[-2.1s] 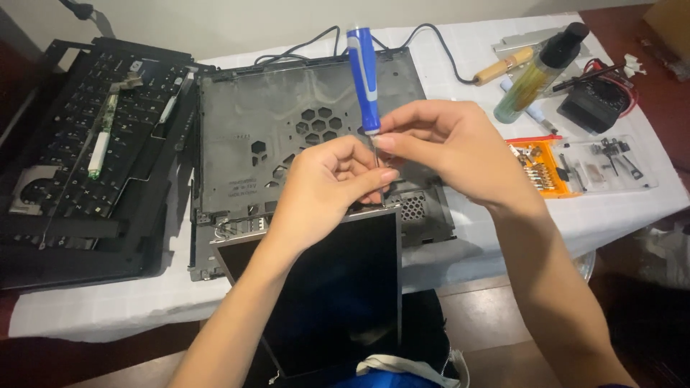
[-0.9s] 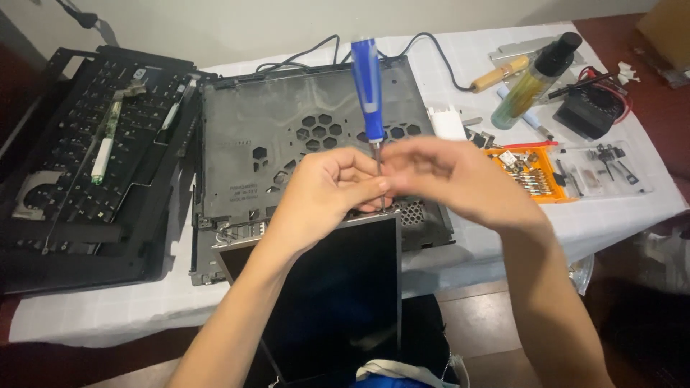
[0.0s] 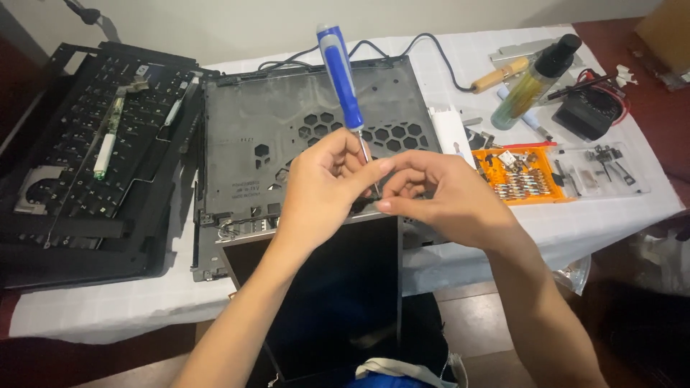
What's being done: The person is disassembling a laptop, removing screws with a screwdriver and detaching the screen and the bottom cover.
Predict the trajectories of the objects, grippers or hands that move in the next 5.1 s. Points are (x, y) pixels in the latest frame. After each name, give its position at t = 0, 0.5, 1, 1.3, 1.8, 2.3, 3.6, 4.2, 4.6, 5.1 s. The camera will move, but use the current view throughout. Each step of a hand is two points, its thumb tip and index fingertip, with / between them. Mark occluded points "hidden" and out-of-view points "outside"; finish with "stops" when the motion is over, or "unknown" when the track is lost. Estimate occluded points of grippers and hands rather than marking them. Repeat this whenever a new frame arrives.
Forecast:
blue and grey screwdriver: (351, 112) (355, 112) (351, 112) (349, 111) (344, 108) (196, 113) (199, 137) (210, 145) (203, 145) (202, 142)
left hand: (386, 165)/(374, 166) (385, 162)/(376, 165) (386, 160)/(377, 161) (385, 158)/(376, 161) (387, 154)/(376, 157) (242, 167)/(247, 164) (237, 200)/(248, 200) (247, 204)/(255, 202) (228, 203)/(244, 193) (247, 208)/(236, 205)
right hand: (379, 215)/(374, 177) (381, 208)/(371, 181) (388, 211)/(382, 173) (384, 207)/(376, 169) (383, 208)/(371, 171) (480, 174)/(474, 163) (184, 154)/(172, 128) (188, 186)/(203, 164) (191, 173)/(174, 145) (187, 172)/(179, 152)

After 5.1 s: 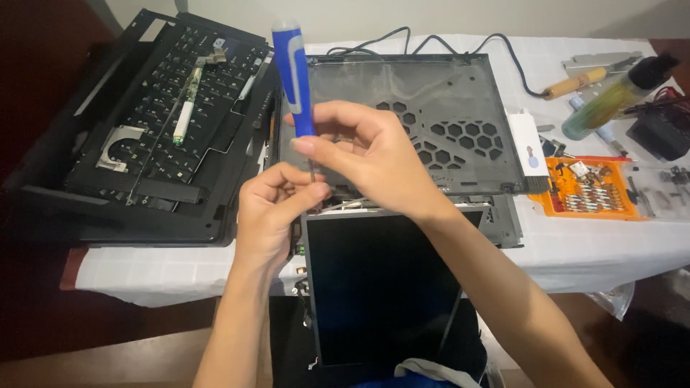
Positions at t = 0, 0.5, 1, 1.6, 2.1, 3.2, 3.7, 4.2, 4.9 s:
blue and grey screwdriver: (303, 116) (308, 118) (305, 119) (289, 118) (278, 118) (240, 123) (267, 121) (277, 139) (272, 141)
thin metal screen bracket: (383, 210) (383, 210) (383, 210) hidden hidden (357, 210) (373, 183) (371, 183) (359, 183)
left hand: (325, 189)/(315, 185) (315, 183)/(328, 177) (323, 191)/(311, 186) (319, 182)/(314, 177) (326, 182)/(312, 175) (289, 152)/(280, 160) (285, 161)/(300, 157) (308, 164)/(311, 159) (302, 165)/(299, 157)
right hand: (299, 143)/(287, 123) (297, 144)/(301, 115) (294, 149)/(278, 128) (323, 222)/(299, 180) (319, 210)/(321, 208) (317, 199)/(316, 198) (323, 170)/(316, 172) (322, 167)/(314, 170) (439, 131)/(433, 134)

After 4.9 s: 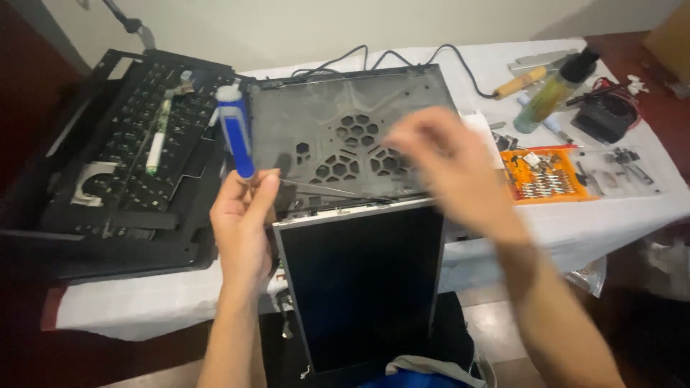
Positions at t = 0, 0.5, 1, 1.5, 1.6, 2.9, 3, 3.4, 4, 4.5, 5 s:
blue and grey screwdriver: (243, 160) (215, 157) (207, 156) (20, 184) (22, 183) (165, 210) (168, 211) (200, 213) (217, 193) outside outside
laptop LCD screen panel: (364, 289) (364, 289) (364, 289) (364, 289) (364, 289) (387, 238) (402, 218) (416, 177) (392, 177) (225, 84) (0, 78)
thin metal screen bracket: (329, 191) (318, 186) (316, 180) (115, 165) (115, 168) (100, 175) (100, 175) (100, 175) (100, 175) hidden hidden
left hand: (273, 179)/(270, 172) (236, 177)/(245, 177) (229, 175)/(236, 179) (86, 203)/(82, 200) (88, 202)/(78, 202) (157, 233)/(184, 264) (159, 236)/(191, 266) (258, 249)/(243, 247) (283, 226)/(231, 241) (114, 183)/(75, 184) outside
right hand: (393, 136)/(389, 139) (524, 171)/(513, 176) (506, 193)/(504, 199) (498, 185)/(495, 183) (496, 184)/(496, 176) (527, 154)/(496, 151) (544, 145)/(522, 135) (565, 140)/(551, 130) (532, 139)/(518, 128) outside (182, 139)/(177, 132)

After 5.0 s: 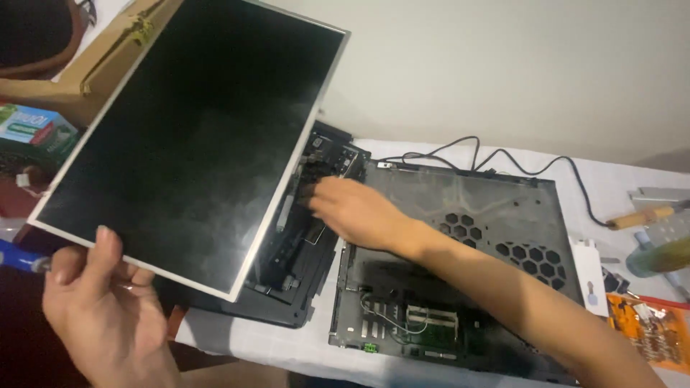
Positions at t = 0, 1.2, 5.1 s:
blue and grey screwdriver: (24, 260) (122, 247) (366, 219)
laptop LCD screen panel: (199, 140) (244, 184) (235, 181)
narrow green and white circuit board: (289, 199) (404, 170) (263, 206)
left hand: (108, 231)/(76, 279) (191, 228)/(163, 255) (389, 242)/(369, 252)
right hand: (314, 215)/(311, 207) (406, 170)/(401, 168) unknown

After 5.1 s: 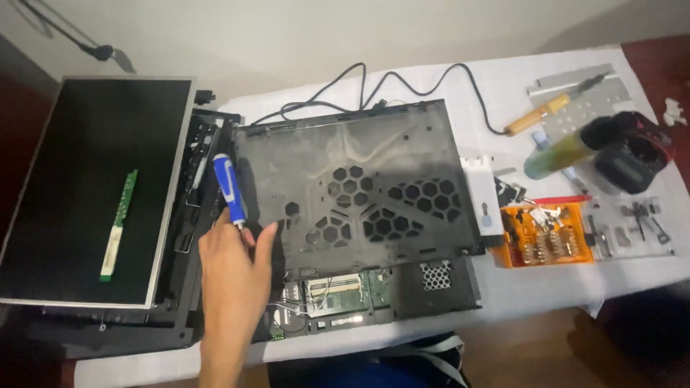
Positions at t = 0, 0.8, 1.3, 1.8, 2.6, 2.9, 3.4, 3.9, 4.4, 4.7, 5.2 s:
blue and grey screwdriver: (236, 211) (172, 201) (50, 248) (26, 268) outside outside outside (230, 222) (241, 212) (234, 201) (358, 175)
grey laptop cover with hexagonal cutouts: (354, 189) (358, 177) (292, 102) (277, 93) (108, 195) (111, 204) (108, 198) stops
left hand: (270, 228)/(251, 245) (232, 217)/(199, 247) (120, 227)/(116, 279) (97, 241)/(103, 294) (20, 339)/(34, 374) (30, 338)/(36, 376) (66, 316)/(80, 341) (230, 257)/(255, 250) (235, 252)/(244, 260) (234, 244)/(238, 217) (338, 203)/(346, 203)

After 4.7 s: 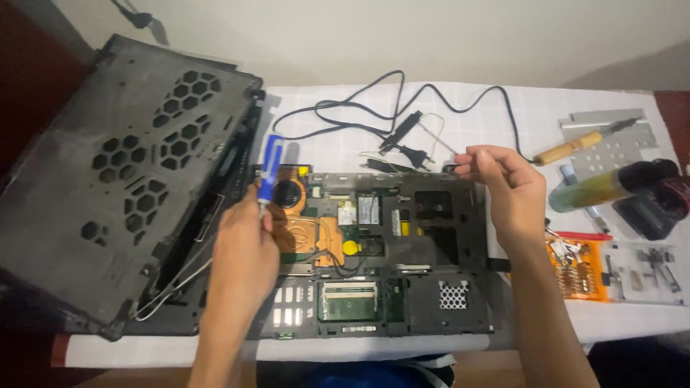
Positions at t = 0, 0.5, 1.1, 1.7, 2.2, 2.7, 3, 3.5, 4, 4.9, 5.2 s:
blue and grey screwdriver: (265, 192) (396, 184) (484, 166) (515, 153) (414, 139) (406, 161) (412, 160) (400, 161) (392, 168) (392, 164) (389, 156)
left hand: (261, 234)/(266, 208) (373, 208)/(380, 209) (448, 207)/(453, 199) (396, 154)/(402, 157) (376, 187)/(387, 178) (378, 192)/(393, 187) (380, 189)/(392, 182) (381, 188)/(389, 181) (379, 188)/(380, 188) (377, 190)/(386, 184) (377, 186)/(387, 182)
right hand: (483, 151)/(470, 150) (457, 170)/(443, 148) (479, 151)/(480, 138) (531, 125)/(510, 123) (412, 132)/(411, 113) (399, 158)/(400, 133) (407, 155)/(410, 126) (390, 166)/(394, 142) (392, 164)/(379, 162) (381, 175)/(386, 167) (393, 164)/(379, 157)

